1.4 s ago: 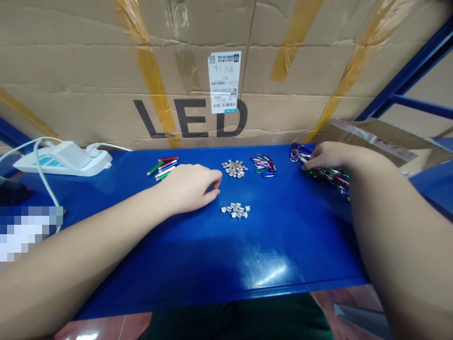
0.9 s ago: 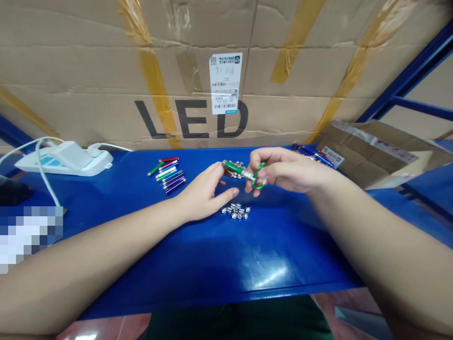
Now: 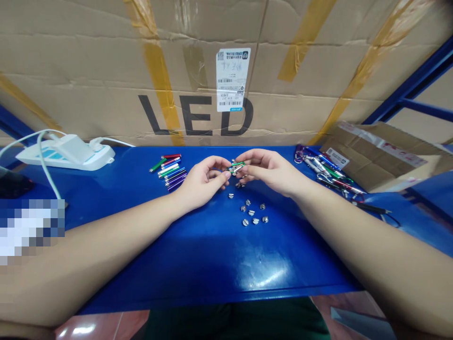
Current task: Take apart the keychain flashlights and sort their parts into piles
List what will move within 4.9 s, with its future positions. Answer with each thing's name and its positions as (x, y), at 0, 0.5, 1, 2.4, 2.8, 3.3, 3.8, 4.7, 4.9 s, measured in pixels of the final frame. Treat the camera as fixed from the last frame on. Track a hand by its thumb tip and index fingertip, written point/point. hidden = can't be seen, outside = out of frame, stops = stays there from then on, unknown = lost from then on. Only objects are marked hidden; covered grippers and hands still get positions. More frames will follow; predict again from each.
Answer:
green carabiner clip: (237, 167) (227, 165) (227, 167) stops
pile of silver end caps: (251, 212) (251, 212) (251, 212) (251, 211) (252, 214) (251, 212) (249, 211) (245, 205) (247, 209)
left hand: (233, 175)/(229, 167) (221, 165)/(223, 164) (222, 166)/(224, 165) (221, 168)/(225, 166) (222, 168)/(225, 167) (222, 168)/(225, 167) (223, 168)/(225, 167) (224, 169)/(225, 167) (225, 171)/(226, 168)
right hand: (239, 171)/(237, 163) (249, 185)/(241, 187) (260, 195)/(255, 198) (242, 194)/(234, 195) (239, 197)/(232, 207) (267, 227)/(247, 197) (261, 221)/(245, 205) (242, 220)/(239, 203) (240, 205)/(241, 185)

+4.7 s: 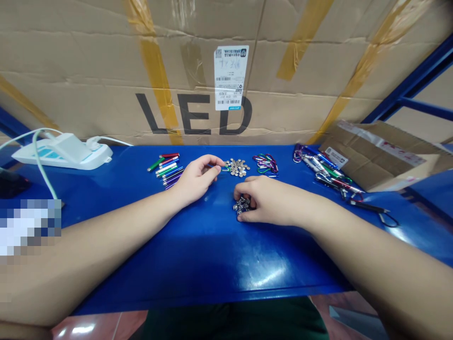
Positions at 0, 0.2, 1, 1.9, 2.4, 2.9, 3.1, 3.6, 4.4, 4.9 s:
green flashlight body: hidden hidden hidden hidden (213, 171) (214, 172) (215, 171) (218, 174) (224, 173) (229, 181)
green carabiner clip: (225, 168) (226, 169) (233, 170) (228, 165) (258, 169) (289, 166) (282, 168) (278, 170) hidden hidden
silver end cap with ring: hidden hidden hidden (228, 175) (224, 168) (224, 169) (224, 169) (225, 170) (237, 176) (238, 182)
left hand: (222, 168)/(223, 166) (223, 171)/(224, 167) (232, 180)/(225, 169) (236, 182)/(223, 174) (228, 173)/(223, 166) (227, 175)/(224, 168) (227, 174)/(224, 168) (225, 180)/(226, 168) (231, 178)/(232, 169) (231, 184)/(231, 189)
right hand: (240, 220)/(237, 203) (238, 205)/(239, 185) (236, 170)/(233, 168) (226, 166)/(232, 166) (261, 168)/(258, 165) (295, 164)/(290, 162) (287, 167)/(282, 164) (278, 171)/(277, 165) (235, 180)/(241, 183) (232, 186)/(244, 191)

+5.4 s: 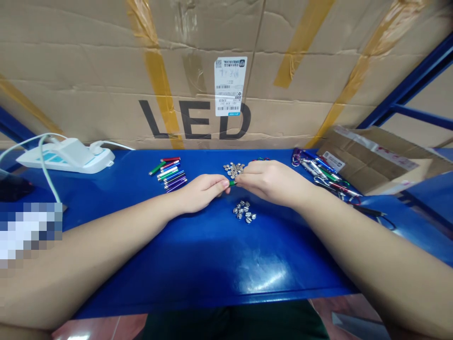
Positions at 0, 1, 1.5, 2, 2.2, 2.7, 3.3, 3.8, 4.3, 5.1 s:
silver end cap with ring: (236, 183) (237, 180) (236, 180) (237, 178) (236, 181) (235, 180) (235, 179) (239, 173) (251, 205) hidden
left hand: (231, 181)/(227, 194) (232, 184)/(227, 190) (230, 177)/(223, 194) (230, 181)/(225, 186) (230, 177)/(223, 193) (232, 173)/(216, 193) (231, 176)/(222, 193) (229, 171)/(221, 189) (228, 176)/(225, 182) (235, 183)/(230, 177)
right hand: (239, 183)/(240, 190) (237, 180)/(243, 188) (239, 183)/(240, 188) (232, 180)/(239, 187) (236, 182)/(240, 188) (238, 183)/(238, 189) (236, 183)/(234, 184) (246, 180)/(242, 182) (260, 207)/(256, 208) (242, 159)/(231, 172)

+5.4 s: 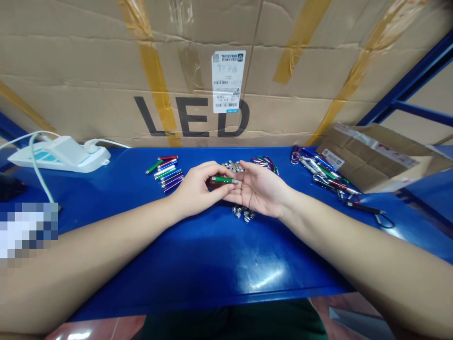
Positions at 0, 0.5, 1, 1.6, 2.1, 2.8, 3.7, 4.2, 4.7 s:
green flashlight body: (222, 179) (221, 185) (214, 168) (215, 170) stops
small stack of button batteries: (236, 181) (235, 191) (238, 181) (241, 170) (242, 170) (242, 170) (241, 172) stops
left hand: (232, 185)/(234, 179) (224, 189)/(234, 186) (223, 174)/(222, 168) (224, 175)/(222, 169) stops
right hand: (237, 164)/(221, 174) (232, 167)/(224, 175) (239, 186)/(228, 180) (253, 179)/(241, 178) (260, 196)/(257, 196) (250, 171)/(245, 174) (236, 189)/(233, 192) (246, 175)/(244, 179) (244, 180)/(246, 181)

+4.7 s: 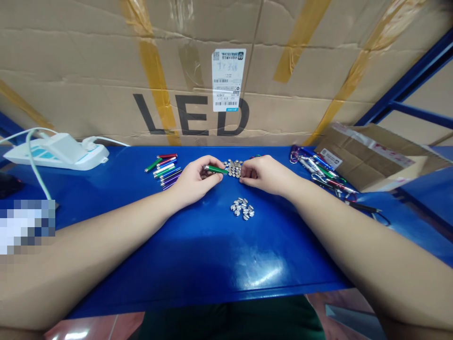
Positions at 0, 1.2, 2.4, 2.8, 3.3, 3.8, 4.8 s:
green flashlight body: (216, 170) (188, 182) (175, 187) stops
purple flashlight body: hidden (295, 154) (294, 151) (295, 151) (293, 152) (292, 148) (218, 175)
purple carabiner clip: hidden hidden hidden hidden hidden (303, 144) (242, 170)
left hand: (225, 176)/(223, 170) (184, 189)/(188, 183) (227, 201)/(224, 202) (227, 201)/(224, 203) (227, 201)/(224, 202) (229, 198)/(228, 197) (223, 175)/(227, 174)
right hand: (243, 179)/(245, 179) (310, 159)/(312, 161) (290, 158)/(297, 157) (292, 160)/(298, 159) (290, 161)/(294, 157) (298, 136)/(295, 134) (237, 169)/(242, 165)

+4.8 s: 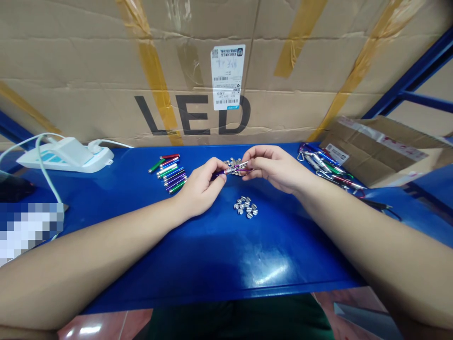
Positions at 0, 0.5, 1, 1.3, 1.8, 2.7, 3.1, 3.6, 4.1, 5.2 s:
purple carabiner clip: (244, 168) (242, 168) (236, 168) (238, 173) (239, 169) (238, 167) (236, 164) (235, 164) (234, 163) (256, 141)
left hand: (225, 174)/(229, 172) (229, 172)/(235, 165) (230, 178)/(230, 167) (229, 174)/(233, 161) (228, 174)/(233, 167) (228, 175)/(232, 168) (227, 173)/(227, 171) (225, 172)/(228, 166) (226, 172)/(227, 168) (231, 177)/(225, 174)
right hand: (239, 167)/(244, 164) (238, 177)/(242, 166) (237, 164)/(239, 157) (232, 169)/(236, 165) (231, 182)/(233, 167) (231, 179)/(241, 170) (230, 173)/(239, 164) (236, 172)/(237, 168) (234, 168)/(238, 169) (254, 141)/(256, 137)

